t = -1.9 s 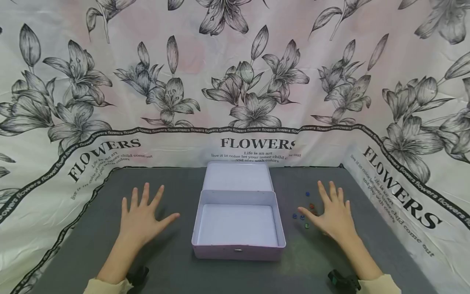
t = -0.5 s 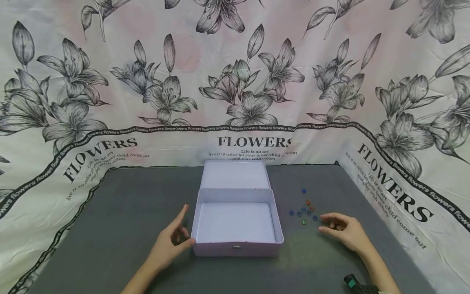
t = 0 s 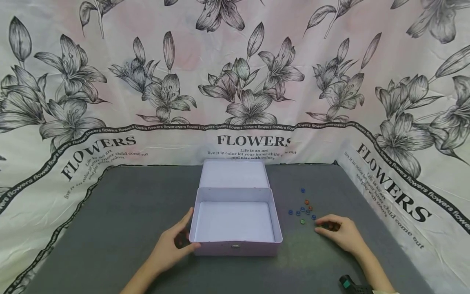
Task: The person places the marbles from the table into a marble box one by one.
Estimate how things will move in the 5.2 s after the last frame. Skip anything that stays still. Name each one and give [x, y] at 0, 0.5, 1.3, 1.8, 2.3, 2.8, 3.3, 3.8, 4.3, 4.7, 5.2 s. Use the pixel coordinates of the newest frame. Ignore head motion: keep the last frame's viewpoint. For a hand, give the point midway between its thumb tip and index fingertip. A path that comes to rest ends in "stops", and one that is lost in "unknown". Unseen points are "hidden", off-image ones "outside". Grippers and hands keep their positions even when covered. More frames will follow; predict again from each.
yellow-green marble: [320, 227] [320, 227] [305, 203] [277, 184] [255, 179] [225, 183] [212, 196] [212, 211] [215, 214] [211, 230] [211, 230]
right hand: [318, 225] [321, 225] [310, 203] [283, 183] [261, 178] [236, 181] [225, 196] [226, 210] [230, 213] [228, 207] [245, 191]

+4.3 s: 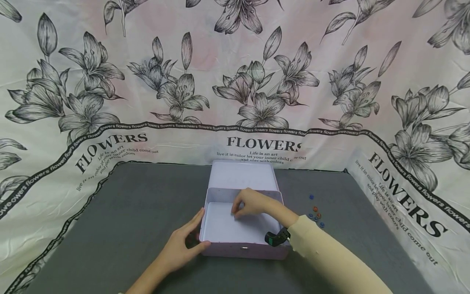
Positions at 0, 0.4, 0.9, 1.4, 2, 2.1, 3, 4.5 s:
yellow-green marble: [235, 216] [236, 237] stops
right hand: [237, 215] [236, 209] [254, 194] [296, 191] [324, 207] [325, 209] [327, 219] [322, 219]

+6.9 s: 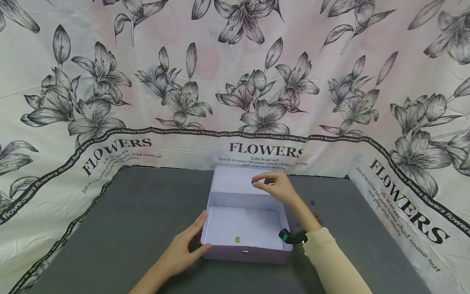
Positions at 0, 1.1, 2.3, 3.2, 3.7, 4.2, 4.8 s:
blue marble: [253, 182] [231, 208] [236, 239] stops
right hand: [256, 182] [236, 210] [242, 203] [303, 195] [321, 211] [324, 221] [325, 219]

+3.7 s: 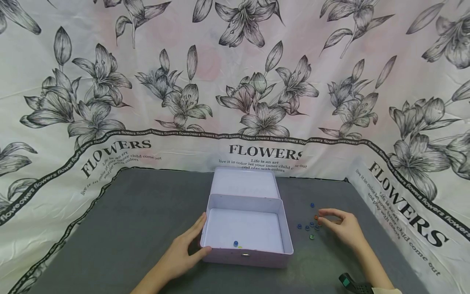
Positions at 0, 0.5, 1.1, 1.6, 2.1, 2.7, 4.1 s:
blue marble: [316, 228] [316, 228] [316, 228] [316, 228] [314, 227] [313, 224] [262, 178]
right hand: [321, 214] [324, 224] [325, 221] [320, 225] [316, 227] [318, 222] [266, 178]

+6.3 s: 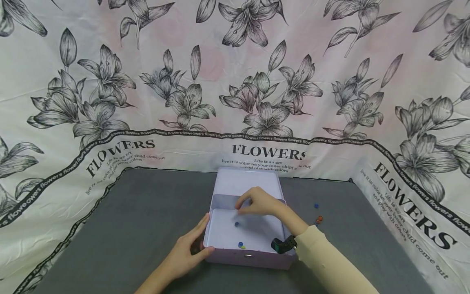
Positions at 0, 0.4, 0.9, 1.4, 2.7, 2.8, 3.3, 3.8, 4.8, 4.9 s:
green marble: [315, 238] [315, 238] [315, 238] [315, 238] [314, 239] [314, 238] [312, 223] [293, 201] [253, 185] [248, 186]
right hand: [241, 210] [259, 198] [300, 197] [325, 212] [317, 238] [317, 237] [315, 222] [296, 200] [259, 185] [255, 186]

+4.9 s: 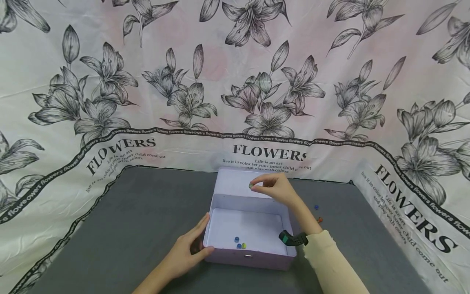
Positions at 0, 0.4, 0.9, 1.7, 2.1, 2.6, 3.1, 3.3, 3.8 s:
green marble: [250, 186] [239, 193] [238, 205] [242, 215] [235, 236] stops
right hand: [256, 186] [244, 193] [242, 205] [245, 216] [245, 209] [278, 194] [312, 205] [319, 214] [319, 223]

